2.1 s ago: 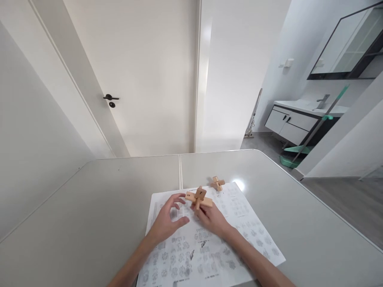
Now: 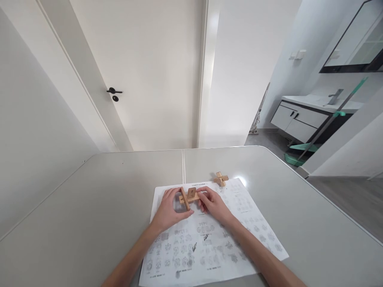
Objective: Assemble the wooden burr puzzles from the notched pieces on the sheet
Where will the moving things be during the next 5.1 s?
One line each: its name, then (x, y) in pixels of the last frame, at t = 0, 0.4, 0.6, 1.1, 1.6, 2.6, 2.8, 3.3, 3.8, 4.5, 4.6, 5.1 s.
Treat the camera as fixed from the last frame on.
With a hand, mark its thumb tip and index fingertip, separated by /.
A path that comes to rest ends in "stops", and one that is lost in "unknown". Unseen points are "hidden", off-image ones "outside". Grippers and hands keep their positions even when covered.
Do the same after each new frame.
dark wooden slat with side notch: (185, 199) (180, 197) (171, 192) (170, 191) (169, 191) (169, 190) (169, 190) (166, 190) (163, 191) stops
left hand: (191, 211)/(184, 190) (187, 208)/(180, 187) (180, 200)/(170, 185) (177, 196)/(166, 184) (177, 195)/(165, 184) (174, 196)/(166, 182) (176, 196)/(174, 186) (181, 198)/(184, 190) (183, 200)/(190, 192) (184, 201)/(190, 197) (184, 202)/(191, 198) (187, 204)/(191, 198)

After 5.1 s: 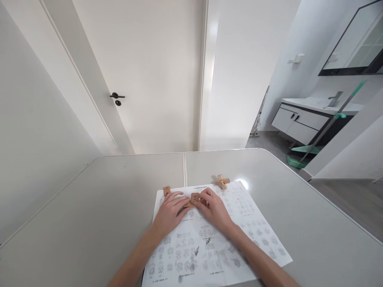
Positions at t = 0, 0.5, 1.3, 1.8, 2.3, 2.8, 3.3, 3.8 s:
dark wooden slat with side notch: (167, 192) (167, 192) (167, 192) (167, 192) (167, 192) (167, 192) (174, 197) (179, 201)
dark wooden slat with center slot: (190, 205) (188, 203) (186, 202) (183, 204) (180, 201) (185, 213) (184, 212) (185, 205)
dark wooden slat with side notch: (196, 199) (199, 196) (199, 195) (201, 193) (197, 197) (194, 204) (192, 209) (191, 206)
left hand: (189, 208)/(193, 201) (191, 204)/(191, 205) (191, 203)/(189, 205) (187, 201)/(187, 206) (185, 198)/(182, 192) (185, 204)/(187, 204) (174, 194)/(174, 188) (185, 203)/(183, 190)
right hand: (196, 201)/(196, 204) (196, 199)/(195, 202) (196, 199)/(195, 201) (200, 195)/(200, 198) (197, 198)/(196, 196) (196, 205)/(194, 194) (192, 211)/(190, 200) (189, 217)/(188, 203)

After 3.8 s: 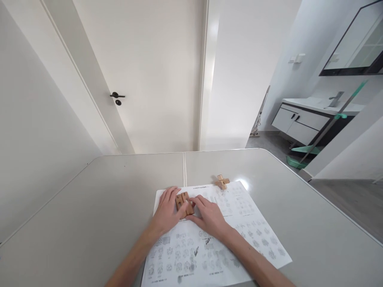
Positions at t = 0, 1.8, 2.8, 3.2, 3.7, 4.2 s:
dark wooden slat with side notch: (179, 201) (158, 199) stops
dark wooden slat with center slot: (185, 205) (165, 199) stops
dark wooden slat with side notch: (190, 206) (172, 192) stops
pale notched wooden block: (221, 182) (191, 195) (188, 199) (187, 200) (187, 199) (190, 204)
pale notched wooden block: (220, 178) (189, 192) (186, 197) (184, 198) (183, 199) (188, 201)
pale notched wooden block: (224, 181) (195, 193) (193, 200) (192, 200) (192, 200) (195, 203)
right hand: (188, 217)/(188, 202) (199, 198)/(198, 205) (196, 206)/(192, 205) (194, 205)/(193, 202) (195, 202)/(193, 199) (190, 215)/(193, 193)

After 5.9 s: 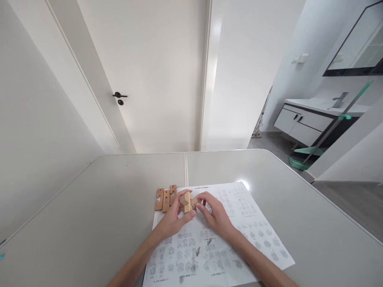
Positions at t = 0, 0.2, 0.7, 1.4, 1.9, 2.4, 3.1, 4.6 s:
pale notched wooden block: (187, 202) (188, 202) (188, 201) (173, 189) (180, 198) (174, 198) (166, 198) (166, 198)
pale notched wooden block: (183, 200) (184, 201) (183, 201) (191, 195) (195, 191) (193, 193) (186, 204) (191, 208)
pale notched wooden block: (194, 203) (194, 201) (194, 201) (195, 198) (199, 194) (198, 196) (191, 206) (195, 203)
left hand: (192, 209)/(191, 192) (196, 213)/(192, 194) (196, 213)/(193, 195) (181, 194)/(173, 184) (185, 205)/(183, 192) (175, 196)/(177, 189) (191, 209)/(190, 194) (188, 206)/(198, 198)
right hand: (198, 204)/(196, 205) (200, 203)/(196, 202) (197, 206)/(194, 204) (199, 199)/(199, 199) (203, 194)/(202, 195) (201, 195)/(201, 197) (194, 205)/(194, 208) (196, 198)/(200, 207)

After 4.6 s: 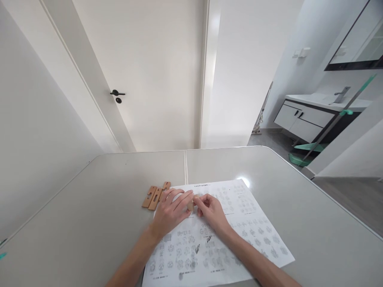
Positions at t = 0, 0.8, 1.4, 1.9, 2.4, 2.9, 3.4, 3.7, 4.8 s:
dark wooden slat with side notch: (149, 197) (149, 197) (149, 197) (149, 197) (149, 197) (153, 194) (155, 193) (159, 188) (156, 195)
dark wooden slat with center slot: (156, 199) (156, 199) (156, 199) (156, 199) (156, 199) (158, 195) (159, 195) (162, 190) (161, 183)
pale notched wooden block: (190, 206) (178, 197) (176, 201) (177, 201) (175, 199) stops
pale notched wooden block: (195, 200) (188, 198) (186, 201) (182, 198) (178, 203) (179, 198) stops
left hand: (188, 204)/(197, 195) (179, 203)/(182, 188) (178, 209)/(186, 190) (182, 202)/(186, 192) (182, 202)/(187, 193) (154, 195)/(149, 194) (154, 194)/(149, 197) (159, 187)/(153, 191) (166, 187)/(155, 189)
right hand: (195, 195)/(200, 204) (196, 195)/(200, 201) (193, 201)/(190, 196) (194, 204)/(190, 199) (194, 204)/(190, 200) (242, 229)/(235, 223) (249, 238)/(243, 233) (248, 239)/(242, 233) (247, 239)/(240, 234)

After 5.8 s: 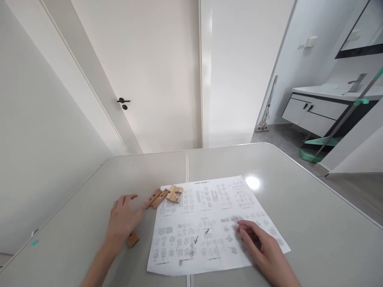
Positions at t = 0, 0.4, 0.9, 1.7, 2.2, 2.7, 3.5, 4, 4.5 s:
dark wooden slat with side notch: (153, 198) (153, 198) (153, 198) (157, 201) (190, 213) (226, 208) stops
dark wooden slat with center slot: (132, 238) (123, 229) (148, 194) hidden hidden (207, 191) (198, 193) (203, 193) hidden
dark wooden slat with side notch: (160, 199) (160, 199) (160, 199) (161, 203) (195, 218) (231, 214) (228, 222) (211, 199) (209, 202)
left hand: (145, 201)/(135, 197) (126, 228)/(121, 232) (152, 195)/(148, 199) (159, 211)/(148, 210) (194, 225)/(185, 221) (210, 194)/(213, 195) (196, 187)/(204, 192) (203, 200)/(210, 192) unknown
right hand: (242, 230)/(238, 228) (242, 232)/(238, 228) (241, 232)/(237, 228) (242, 231)/(237, 227) (241, 230)/(237, 227) (244, 229)/(239, 225) (236, 223)/(238, 229) (215, 201)/(214, 209) (213, 202)/(211, 208)

